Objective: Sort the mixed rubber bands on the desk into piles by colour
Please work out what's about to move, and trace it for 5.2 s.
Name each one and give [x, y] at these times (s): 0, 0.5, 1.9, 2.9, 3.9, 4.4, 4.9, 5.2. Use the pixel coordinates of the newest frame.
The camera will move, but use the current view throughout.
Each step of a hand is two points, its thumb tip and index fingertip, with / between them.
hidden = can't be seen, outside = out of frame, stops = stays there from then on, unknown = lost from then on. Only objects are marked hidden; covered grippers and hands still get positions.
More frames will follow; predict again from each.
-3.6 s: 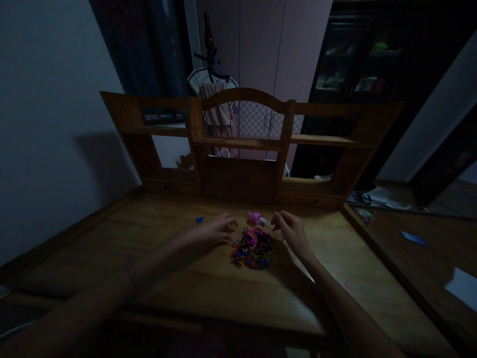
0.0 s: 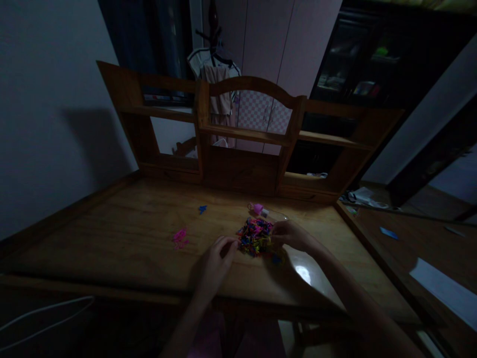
small bunch of yellow rubber bands: hidden hidden [259, 231] [257, 228] [260, 218] [240, 205] [237, 218] [237, 218]
left hand: [236, 243]/[239, 244] [240, 241]/[242, 238] [257, 233]/[255, 232] [254, 230]/[251, 230] [260, 221]/[256, 219] [242, 208]/[238, 208] unknown
right hand: [270, 239]/[273, 240] [268, 234]/[270, 237] [265, 232]/[260, 229] [268, 225]/[265, 222] [267, 231]/[264, 227] [267, 226]/[265, 226] [269, 222]/[263, 223] [271, 220]/[259, 213]

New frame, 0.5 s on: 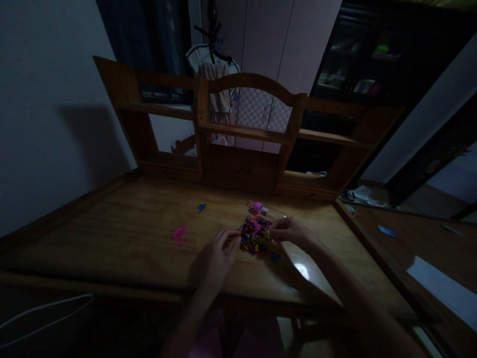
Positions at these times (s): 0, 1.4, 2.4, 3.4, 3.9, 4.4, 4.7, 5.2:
small bunch of yellow rubber bands: hidden [260, 229] [258, 226] [261, 216] [241, 204] [238, 217] stops
left hand: [240, 239]/[242, 236] [256, 232]/[254, 230] [254, 228]/[251, 229] [260, 219]/[255, 217] [241, 206]/[237, 206] unknown
right hand: [267, 232]/[269, 235] [265, 230]/[259, 227] [268, 223]/[265, 220] [266, 230]/[264, 225] [267, 224]/[265, 224] [268, 220]/[263, 222] [270, 219]/[259, 211] [268, 220]/[258, 217]

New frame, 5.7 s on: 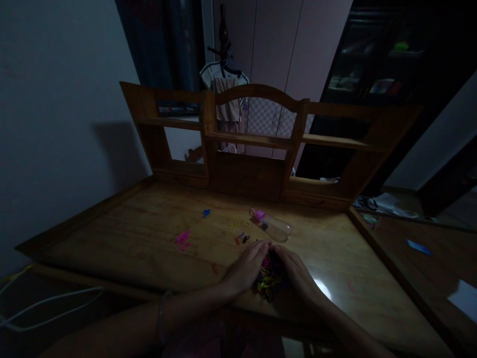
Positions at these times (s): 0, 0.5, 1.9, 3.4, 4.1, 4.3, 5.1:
small bunch of black rubber bands: hidden hidden hidden hidden hidden [253, 251] [241, 245]
left hand: [266, 245]/[274, 242] [221, 243]/[226, 235] [221, 228]/[226, 227] [246, 275]/[251, 271] [250, 253]/[247, 254] [255, 255]/[252, 257] [241, 250]/[242, 250]
right hand: [280, 250]/[269, 245] [279, 224]/[275, 215] [286, 245]/[278, 240] [328, 271]/[320, 268] stops

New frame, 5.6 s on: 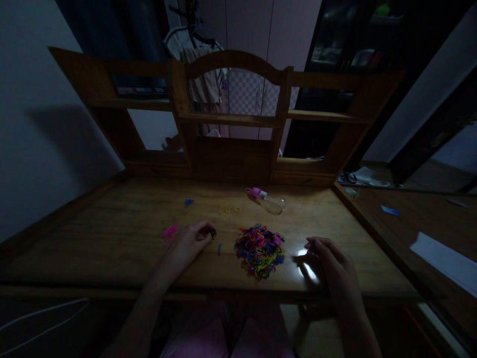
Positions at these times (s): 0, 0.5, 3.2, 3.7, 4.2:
right hand: [319, 243]/[310, 241] [318, 244]/[310, 241] [326, 253]/[318, 248] unknown

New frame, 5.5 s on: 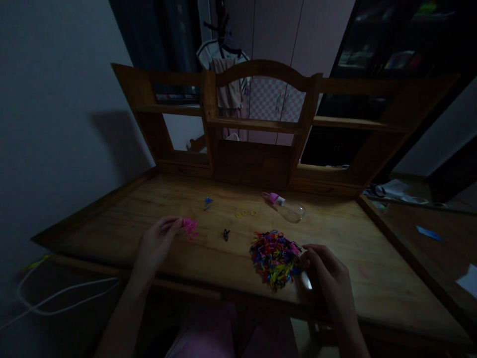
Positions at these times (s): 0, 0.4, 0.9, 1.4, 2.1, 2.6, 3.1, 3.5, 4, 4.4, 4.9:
small bunch of pink rubber bands: hidden hidden hidden [295, 248] [293, 246] [303, 236] [276, 243] [270, 236] [271, 239] [287, 238] [290, 243]
yellow rubber band: hidden hidden hidden hidden hidden hidden hidden hidden hidden [256, 241] [243, 213]
left hand: [185, 221]/[185, 219] [185, 221]/[185, 221] [247, 239]/[248, 239] [268, 239]/[273, 241] [256, 242]/[255, 241] [254, 241]/[253, 240] [262, 247]/[263, 249] [270, 245]/[273, 244] [268, 246]/[269, 248] [256, 238]/[255, 240] [241, 208]/[241, 206]
right hand: [311, 252]/[305, 251] [311, 251]/[305, 250] [312, 251]/[306, 251] [312, 251]/[306, 250] [297, 250]/[293, 247] [307, 240]/[304, 235] [280, 245]/[278, 243] [275, 240]/[273, 237] [276, 241]/[274, 238] [288, 240]/[284, 234] [295, 245]/[292, 242]

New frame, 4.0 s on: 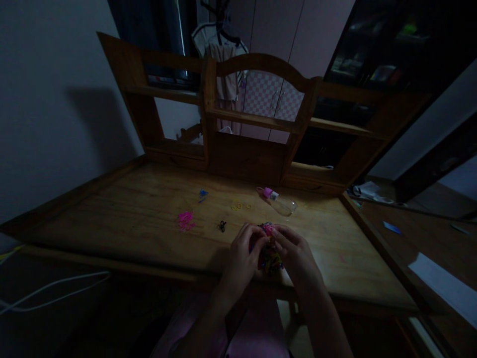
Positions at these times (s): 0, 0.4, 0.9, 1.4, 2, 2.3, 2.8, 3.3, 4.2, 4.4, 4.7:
small bunch of pink rubber bands: [268, 230] [282, 229] [284, 233] [277, 226] [184, 214] [185, 218] stops
yellow rubber band: hidden [252, 232] [238, 206] stops
left hand: [266, 236]/[266, 238] [254, 229]/[252, 231] [238, 200]/[237, 199] [233, 252]/[234, 254] [231, 257]/[233, 255] [228, 249]/[232, 250] [230, 245]/[227, 245] [192, 219]/[191, 218] [290, 260]/[290, 253] [289, 255]/[290, 254] [249, 211]/[246, 212]
right hand: [273, 231]/[271, 229] [284, 230]/[280, 226] [289, 235]/[286, 232] [280, 239]/[272, 231] [187, 216]/[182, 215] [214, 197]/[211, 197] [287, 195]/[283, 201] [297, 198]/[291, 205] stops

